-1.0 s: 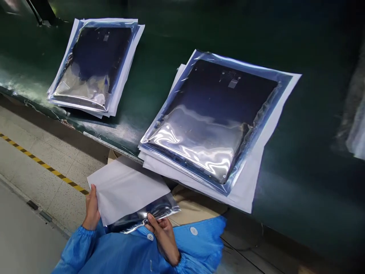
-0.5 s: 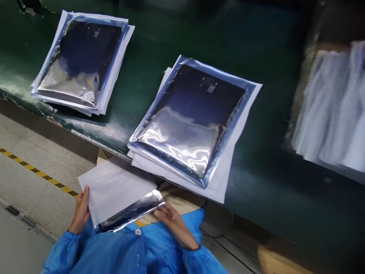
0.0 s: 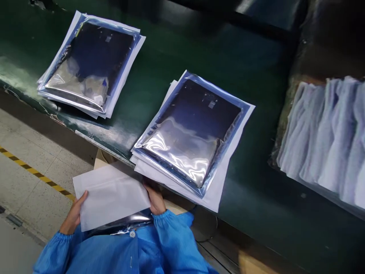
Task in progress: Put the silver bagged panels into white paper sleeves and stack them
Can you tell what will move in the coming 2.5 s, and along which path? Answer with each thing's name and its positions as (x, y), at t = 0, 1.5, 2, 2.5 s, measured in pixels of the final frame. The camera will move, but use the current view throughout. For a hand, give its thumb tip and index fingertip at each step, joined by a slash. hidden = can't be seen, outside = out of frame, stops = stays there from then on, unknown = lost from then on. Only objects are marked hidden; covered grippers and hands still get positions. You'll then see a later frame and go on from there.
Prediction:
white paper sleeve: (111, 196) (102, 199) (84, 201) outside
left hand: (89, 190)/(90, 189) (83, 210)/(83, 201) unknown

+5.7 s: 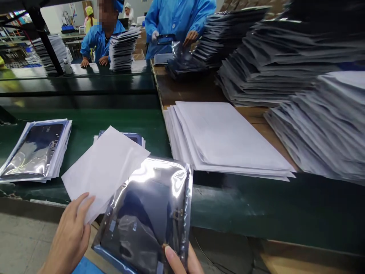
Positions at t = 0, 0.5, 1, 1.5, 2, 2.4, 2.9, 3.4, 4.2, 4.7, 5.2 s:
silver bagged panel: hidden (138, 218) (129, 220) (141, 218) outside outside outside outside hidden hidden hidden
white paper sleeve: (104, 169) (101, 175) (91, 181) (105, 180) (52, 230) (88, 243) outside (91, 269) (92, 257) outside (204, 134)
left hand: (84, 218)/(94, 200) (82, 234)/(86, 233) (70, 244)/(74, 249) (81, 256)/(87, 263) outside/(22, 267) (63, 266)/(69, 259) outside outside outside unknown

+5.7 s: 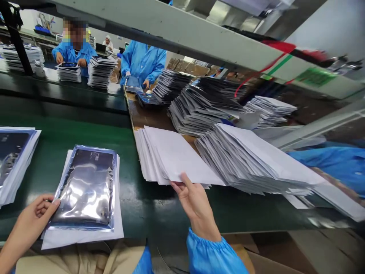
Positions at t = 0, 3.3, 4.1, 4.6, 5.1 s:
white paper sleeve: (180, 156) (180, 163) stops
silver bagged panel: (87, 186) (127, 224) (118, 217) (119, 228) outside
white paper sleeve: hidden (83, 181) (75, 194) (74, 212) outside
left hand: (61, 201)/(56, 200) (62, 243)/(74, 222) (50, 269)/(57, 271) outside/(34, 270) outside
right hand: (184, 173)/(184, 177) (148, 241)/(143, 226) (132, 246)/(133, 230) outside/(121, 249) outside

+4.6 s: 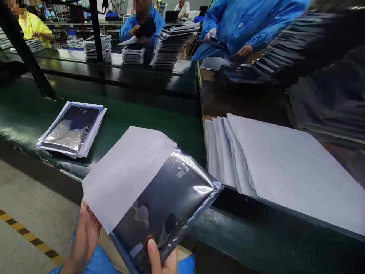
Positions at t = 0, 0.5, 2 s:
silver bagged panel: (163, 205) outside (100, 271)
white paper sleeve: (127, 174) (84, 217) (90, 242)
left hand: (84, 202)/(98, 199) (54, 234)/(62, 220) outside/(61, 267)
right hand: (148, 237)/(162, 223) (149, 254)/(138, 249) (126, 246)/(132, 256)

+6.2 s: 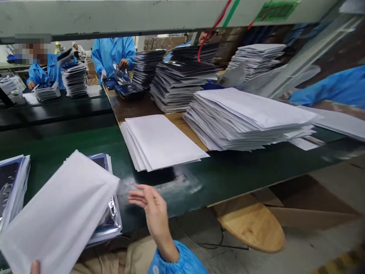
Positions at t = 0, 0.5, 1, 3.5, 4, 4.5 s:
white paper sleeve: hidden (89, 226) (166, 137) (165, 142) stops
silver bagged panel: (106, 202) (106, 202) (106, 202) hidden (117, 237) (114, 234)
white paper sleeve: hidden hidden hidden (70, 198) (73, 201) (75, 208)
right hand: (145, 187)/(136, 188) (136, 240)/(120, 213) (157, 148)/(161, 140) unknown

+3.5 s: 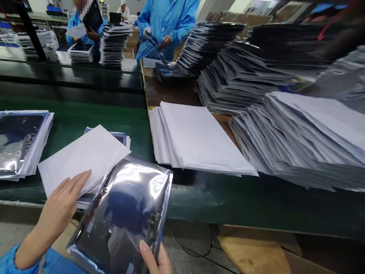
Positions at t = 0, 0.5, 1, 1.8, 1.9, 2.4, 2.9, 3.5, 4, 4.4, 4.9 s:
silver bagged panel: hidden (119, 208) (118, 205) outside outside outside outside outside outside outside outside
white paper sleeve: (83, 160) (83, 164) (84, 170) (47, 225) (51, 236) (71, 251) (74, 262) (75, 267) (80, 273) outside outside
left hand: (71, 195)/(89, 173) (62, 211)/(57, 221) (60, 225)/(66, 229) (3, 272)/(16, 256) (11, 273)/(22, 260) outside/(46, 273) outside (28, 268)/(34, 270) outside outside outside

